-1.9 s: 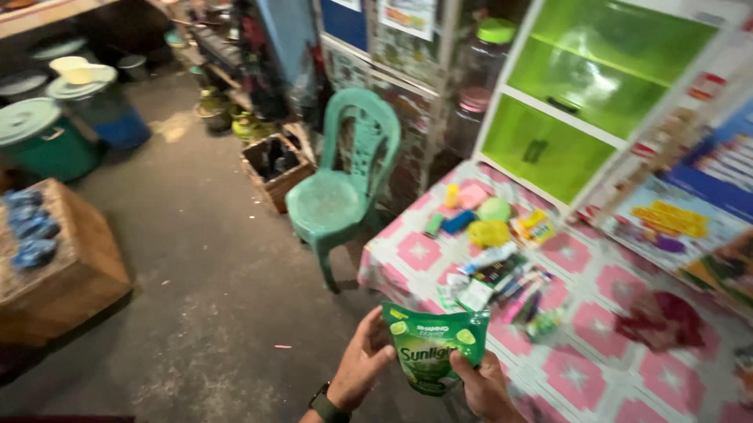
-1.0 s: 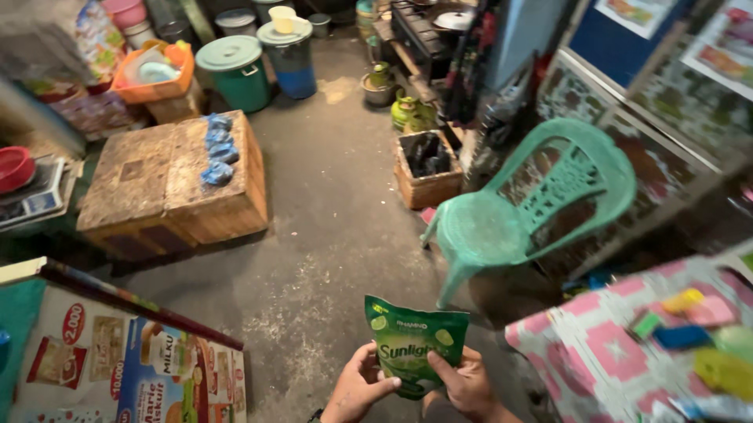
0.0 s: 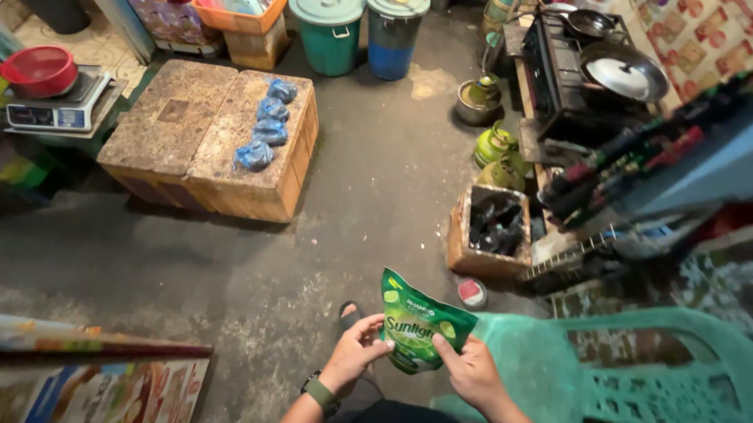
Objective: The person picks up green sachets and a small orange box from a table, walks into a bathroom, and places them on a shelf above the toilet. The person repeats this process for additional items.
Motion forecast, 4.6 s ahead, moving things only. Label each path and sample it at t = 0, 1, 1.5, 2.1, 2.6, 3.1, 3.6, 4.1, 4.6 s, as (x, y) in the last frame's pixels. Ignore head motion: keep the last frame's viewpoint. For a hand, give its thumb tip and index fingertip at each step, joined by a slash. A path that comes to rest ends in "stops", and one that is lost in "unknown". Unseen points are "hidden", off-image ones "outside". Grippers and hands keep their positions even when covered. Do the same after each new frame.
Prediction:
large green Sunlight pouch: (420, 325) (400, 70) outside outside outside outside outside outside outside
left hand: (391, 346)/(391, 317) (374, 54)/(378, 56) outside outside outside outside outside outside outside
right hand: (436, 340)/(425, 333) (413, 73)/(407, 75) outside outside outside outside outside outside outside

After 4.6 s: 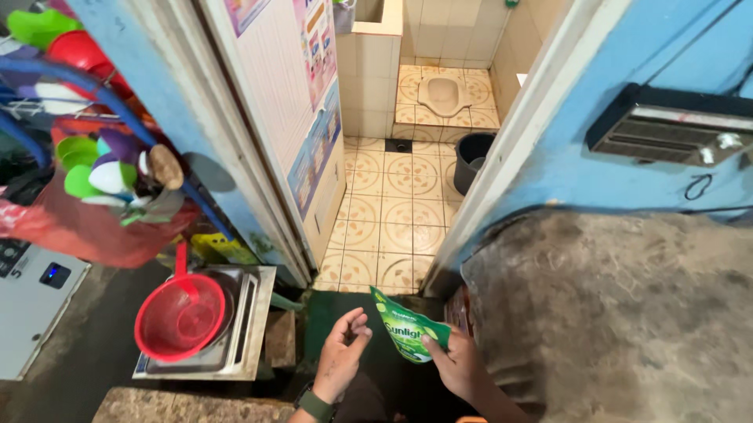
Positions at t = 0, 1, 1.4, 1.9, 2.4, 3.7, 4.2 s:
large green Sunlight pouch: (408, 329) (357, 90) (368, 48) outside outside outside outside
left hand: (368, 331)/(362, 309) (342, 85)/(349, 87) (352, 50)/(358, 52) (387, 4)/(391, 3) outside outside outside
right hand: (425, 337)/(422, 334) (373, 117)/(371, 115) (389, 57)/(386, 63) (418, 11)/(416, 10) (429, 23)/(429, 22) outside outside

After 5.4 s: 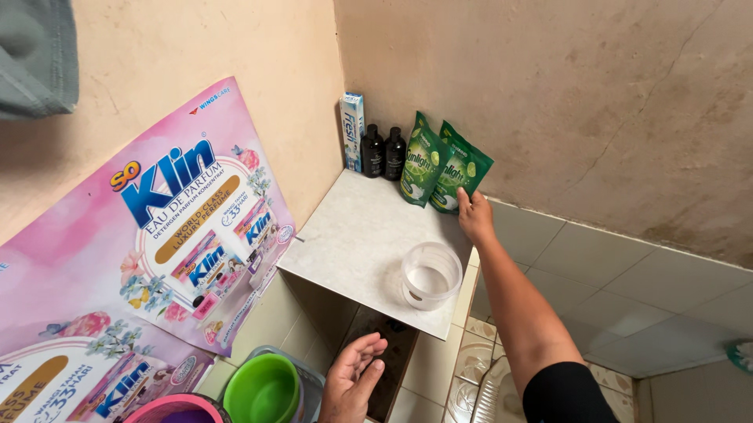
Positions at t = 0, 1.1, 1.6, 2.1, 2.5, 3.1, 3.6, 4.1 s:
left hand: (381, 363)/(377, 336) (407, 385)/(403, 354) outside/(446, 391) (392, 386)/(390, 359) (381, 376)/(379, 351) (393, 381)/(392, 355) (390, 389)/(388, 364) (388, 396)/(389, 368)
right hand: (459, 190)/(458, 192) (492, 237)/(510, 222) (510, 271)/(513, 261) (428, 190)/(445, 191) (418, 177)/(429, 188) (451, 210)/(464, 209) (444, 205)/(450, 202) (478, 221)/(489, 216)

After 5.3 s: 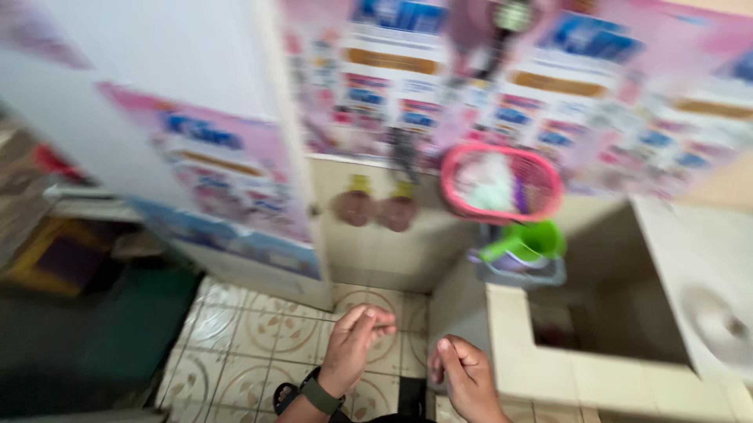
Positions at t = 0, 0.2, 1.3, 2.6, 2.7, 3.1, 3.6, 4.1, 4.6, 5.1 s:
left hand: (369, 312)/(383, 319) (300, 289)/(315, 285) outside outside outside outside outside outside outside outside
right hand: (442, 342)/(438, 365) (363, 313)/(351, 311) outside outside outside outside outside outside outside outside

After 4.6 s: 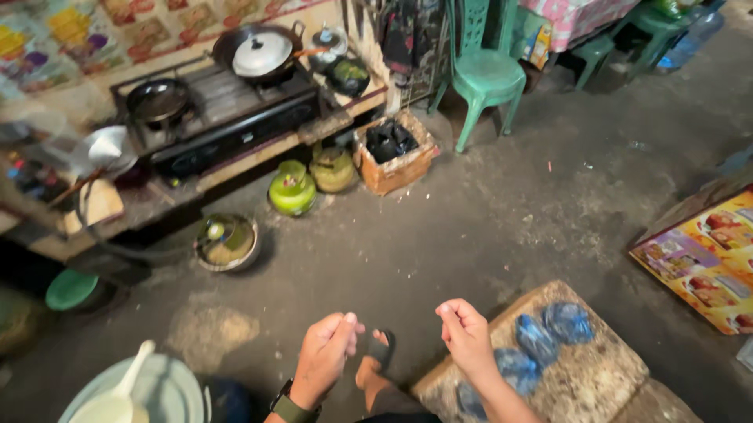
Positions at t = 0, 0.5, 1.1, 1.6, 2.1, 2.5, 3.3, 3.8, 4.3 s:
left hand: (350, 318)/(359, 336) (394, 154)/(402, 153) (502, 54)/(502, 68) (585, 20)/(575, 34) outside/(653, 2) outside outside outside outside
right hand: (444, 308)/(438, 314) (462, 151)/(459, 154) (533, 71)/(529, 74) (619, 59)/(614, 62) (671, 8)/(666, 12) outside outside outside outside

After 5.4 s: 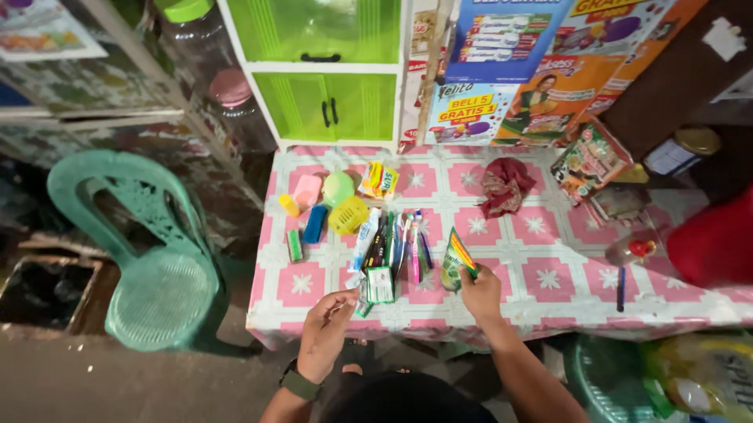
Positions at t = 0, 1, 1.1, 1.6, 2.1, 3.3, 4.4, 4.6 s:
small green Sunlight pouch with yellow stripe: (456, 261) (274, 415) outside outside outside outside outside outside
left hand: (352, 304)/(356, 296) outside outside outside outside outside outside outside
right hand: (462, 268)/(467, 266) outside outside outside outside outside outside outside

